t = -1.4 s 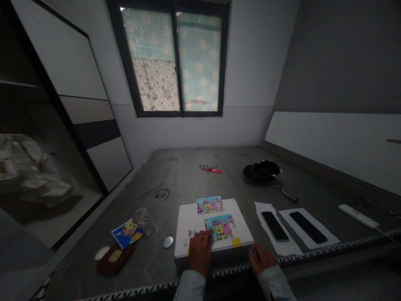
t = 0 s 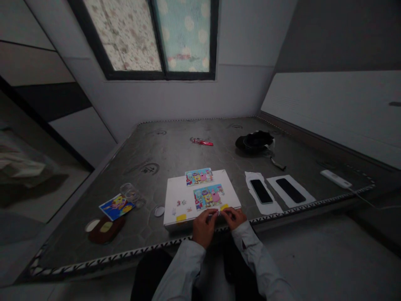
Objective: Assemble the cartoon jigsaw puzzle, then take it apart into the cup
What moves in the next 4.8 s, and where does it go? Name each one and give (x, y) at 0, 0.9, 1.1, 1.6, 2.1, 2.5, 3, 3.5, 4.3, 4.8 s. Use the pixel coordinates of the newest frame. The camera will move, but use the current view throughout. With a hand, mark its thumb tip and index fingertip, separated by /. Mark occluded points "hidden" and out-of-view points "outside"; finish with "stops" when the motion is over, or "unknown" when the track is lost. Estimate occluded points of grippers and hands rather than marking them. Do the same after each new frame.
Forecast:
small jigsaw puzzle piece: (219, 212) (221, 191) (221, 190) (220, 191) (222, 192) hidden hidden hidden hidden hidden
left hand: (215, 213)/(217, 212) (214, 215)/(216, 208) (213, 215)/(216, 207) (213, 215)/(216, 208) (213, 216)/(215, 207) (214, 220)/(215, 208) (192, 221)/(194, 211) (173, 223)/(171, 213) (177, 211)/(174, 204) (178, 206)/(176, 205)
right hand: (222, 212)/(222, 213) (220, 192)/(224, 195) (220, 192)/(224, 194) (221, 192)/(224, 193) (223, 193)/(225, 194) (226, 199)/(226, 199) (225, 218)/(225, 219) (231, 223)/(231, 224) stops

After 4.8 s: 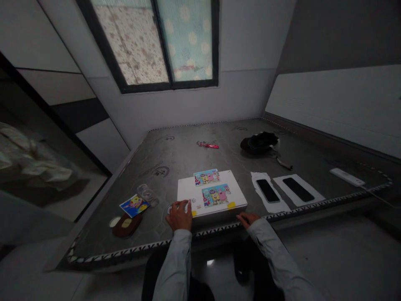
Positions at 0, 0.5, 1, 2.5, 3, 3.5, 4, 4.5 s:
small jigsaw puzzle piece: (190, 201) (191, 200) (192, 200) (222, 216) (225, 216) (231, 212) stops
left hand: (189, 203)/(187, 202) (190, 202)/(188, 203) (193, 202)/(191, 202) (221, 224)/(222, 219) (226, 225)/(226, 220) (234, 217)/(233, 213) (234, 219)/(234, 215) (231, 219)/(232, 215)

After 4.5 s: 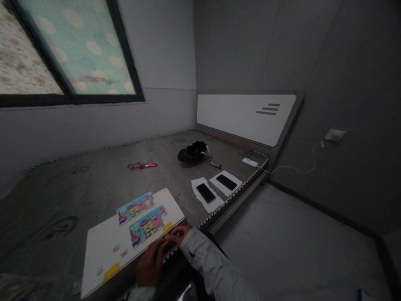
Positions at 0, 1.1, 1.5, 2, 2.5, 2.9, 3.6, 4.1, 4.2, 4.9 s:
small jigsaw puzzle piece: (167, 237) (156, 248) (157, 246) (169, 225) (167, 218) stops
left hand: (163, 248)/(166, 241) (148, 260)/(152, 255) (149, 257)/(152, 250) (157, 240)/(157, 234) (161, 237)/(158, 228) stops
right hand: (166, 237)/(170, 237) (157, 249)/(161, 249) (158, 246)/(161, 245) (167, 225)/(170, 225) (164, 217)/(168, 219) (163, 217)/(169, 220) (166, 215)/(168, 214) (163, 219)/(164, 216) (163, 219)/(164, 217) (168, 214)/(169, 213)

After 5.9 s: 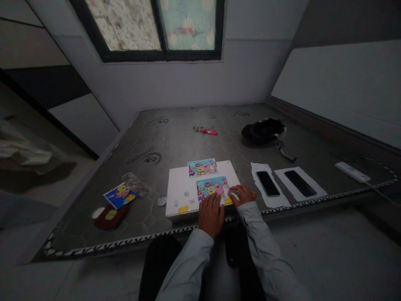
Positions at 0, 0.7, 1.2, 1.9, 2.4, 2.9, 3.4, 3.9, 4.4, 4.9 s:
small jigsaw puzzle piece: (176, 203) (176, 203) (172, 203) (167, 204) (208, 202) (222, 195) (227, 191) (226, 190) (226, 190) hidden
left hand: (222, 207)/(222, 196) (217, 207)/(216, 196) (182, 203)/(176, 199) (169, 206)/(164, 204) (206, 203)/(207, 202) (219, 196)/(219, 193) (222, 200)/(224, 194) (222, 201)/(224, 195) (223, 202)/(224, 195) (209, 200)/(210, 192)
right hand: (230, 192)/(231, 189) (235, 192)/(234, 191) (240, 192)/(237, 190) (242, 194)/(239, 191) (229, 195)/(226, 193) (225, 194)/(224, 196) (229, 189)/(230, 191) (228, 189)/(230, 192) (229, 188)/(229, 190) (232, 189)/(229, 190)

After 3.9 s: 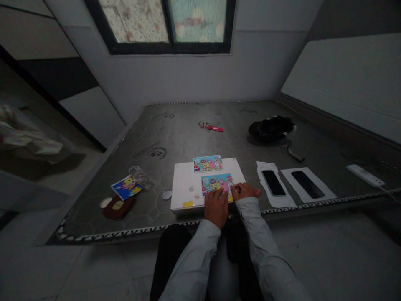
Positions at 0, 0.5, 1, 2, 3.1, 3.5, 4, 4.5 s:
small jigsaw puzzle piece: (191, 189) (191, 189) (191, 189) (190, 188) (230, 195) (230, 193) (229, 193) hidden
left hand: (227, 198)/(229, 193) (228, 199)/(229, 192) (214, 196)/(215, 189) (191, 189)/(189, 187) (225, 201)/(228, 196) stops

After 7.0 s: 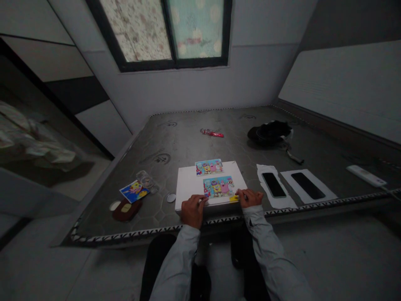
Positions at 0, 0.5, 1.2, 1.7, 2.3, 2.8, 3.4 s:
small jigsaw puzzle piece: (206, 196) (226, 195) (235, 188) (235, 188) (238, 186) (240, 187) (239, 194)
left hand: (206, 200)/(206, 199) (224, 196)/(224, 194) (231, 201)/(233, 195) stops
right hand: (238, 190)/(237, 195) (229, 193)/(229, 197) (235, 187)/(237, 191) (235, 187)/(237, 189) (234, 186)/(236, 186) (239, 186)/(239, 186) (239, 195)/(241, 194)

